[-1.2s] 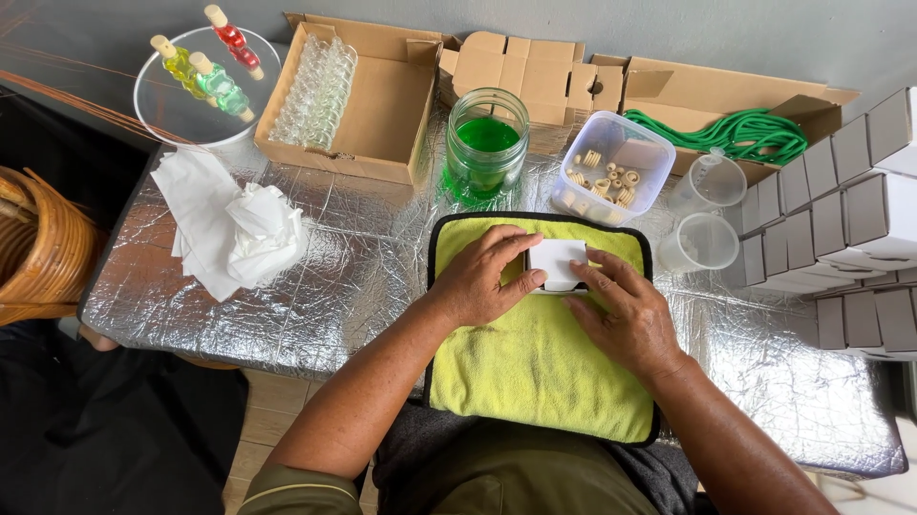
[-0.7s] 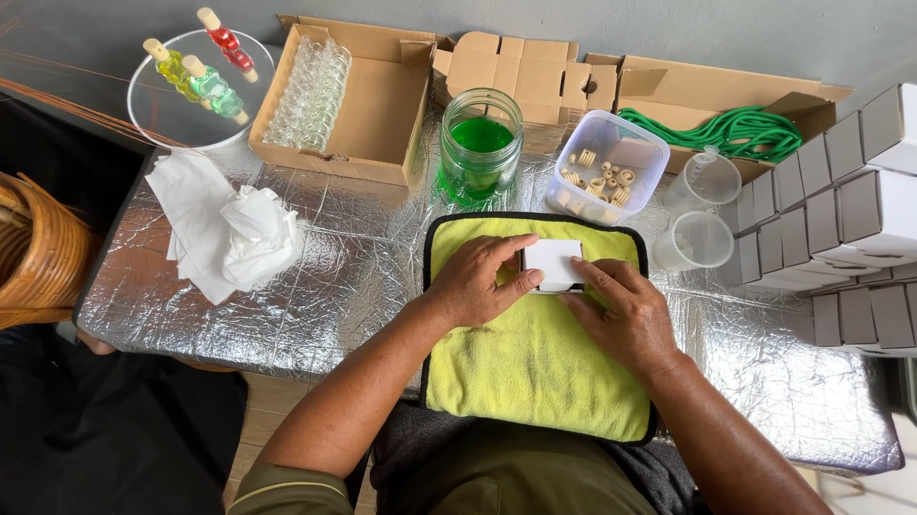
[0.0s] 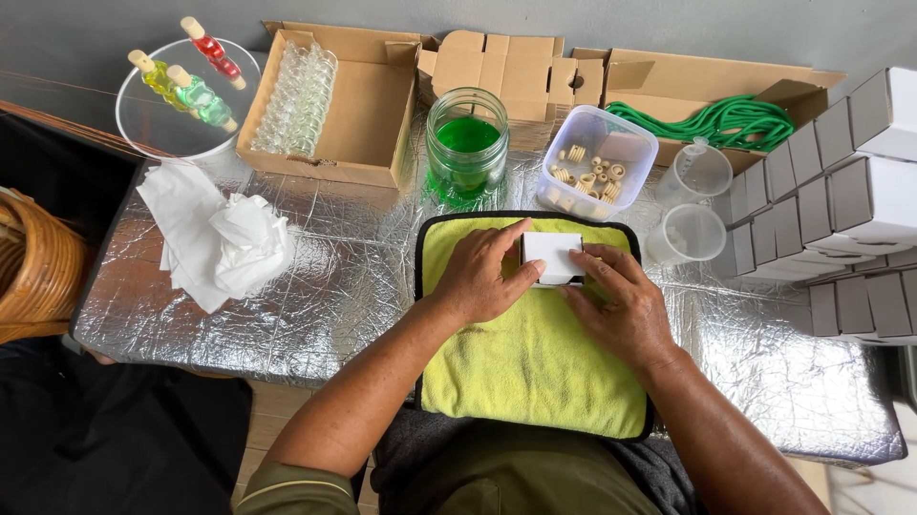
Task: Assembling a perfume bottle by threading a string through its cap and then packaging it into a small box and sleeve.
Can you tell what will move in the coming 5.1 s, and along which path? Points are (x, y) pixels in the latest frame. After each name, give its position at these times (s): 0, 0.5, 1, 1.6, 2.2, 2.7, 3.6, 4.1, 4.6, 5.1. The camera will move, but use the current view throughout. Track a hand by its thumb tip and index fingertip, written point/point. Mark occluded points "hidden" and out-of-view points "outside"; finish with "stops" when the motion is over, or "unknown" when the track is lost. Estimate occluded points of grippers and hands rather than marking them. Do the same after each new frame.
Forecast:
small white cardboard box: (552, 257) (551, 258) (551, 258) (554, 257) (553, 255) (553, 256) (552, 257) (553, 258) (553, 259) (561, 277)
left hand: (541, 267)/(528, 221) (540, 265)/(529, 226) (538, 267)/(513, 239) (537, 259)/(520, 238) (539, 257)/(522, 243) (539, 265)/(519, 241) (537, 255)/(522, 236) (537, 262)/(522, 233) (539, 263)/(525, 232) (546, 265)/(537, 256)
right hand: (567, 289)/(570, 255) (570, 287)/(567, 258) (589, 264)/(582, 239) (582, 266)/(582, 237) (580, 266)/(581, 240) (572, 270)/(580, 239) (574, 269)/(582, 239) (572, 276)/(583, 240) (570, 277)/(576, 243) (568, 318)/(566, 290)

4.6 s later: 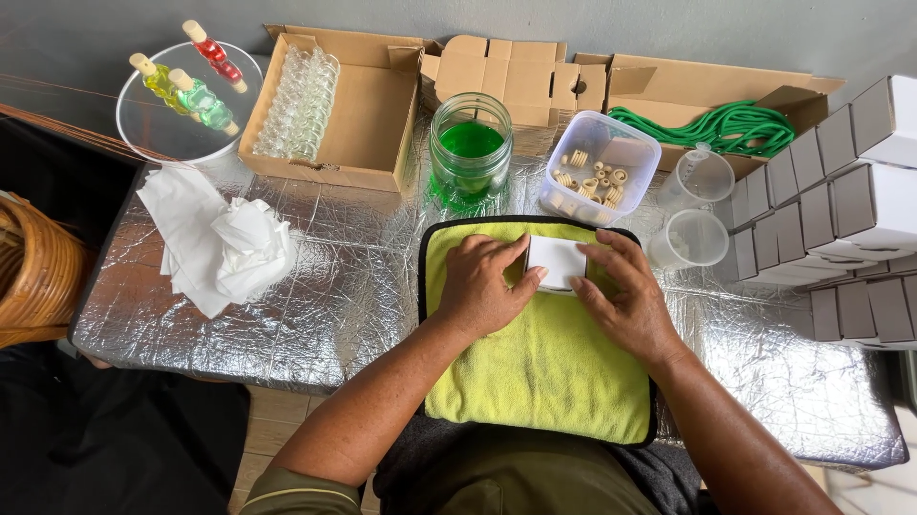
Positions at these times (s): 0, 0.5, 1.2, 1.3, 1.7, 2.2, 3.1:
small white cardboard box: (556, 265) (564, 283) (559, 280) (560, 280) (564, 283) (564, 288) (570, 305)
left hand: (541, 269)/(527, 238) (549, 270)/(540, 261) (553, 327)/(549, 235) (553, 329)/(548, 240) (556, 332)/(548, 254) (550, 326)/(550, 257) (551, 309)/(559, 260)
right hand: (572, 283)/(578, 248) (571, 324)/(568, 295) (535, 316)/(536, 279) (533, 330)/(535, 288) (548, 355)/(545, 304) (547, 361)/(549, 305) (571, 344)/(588, 278)

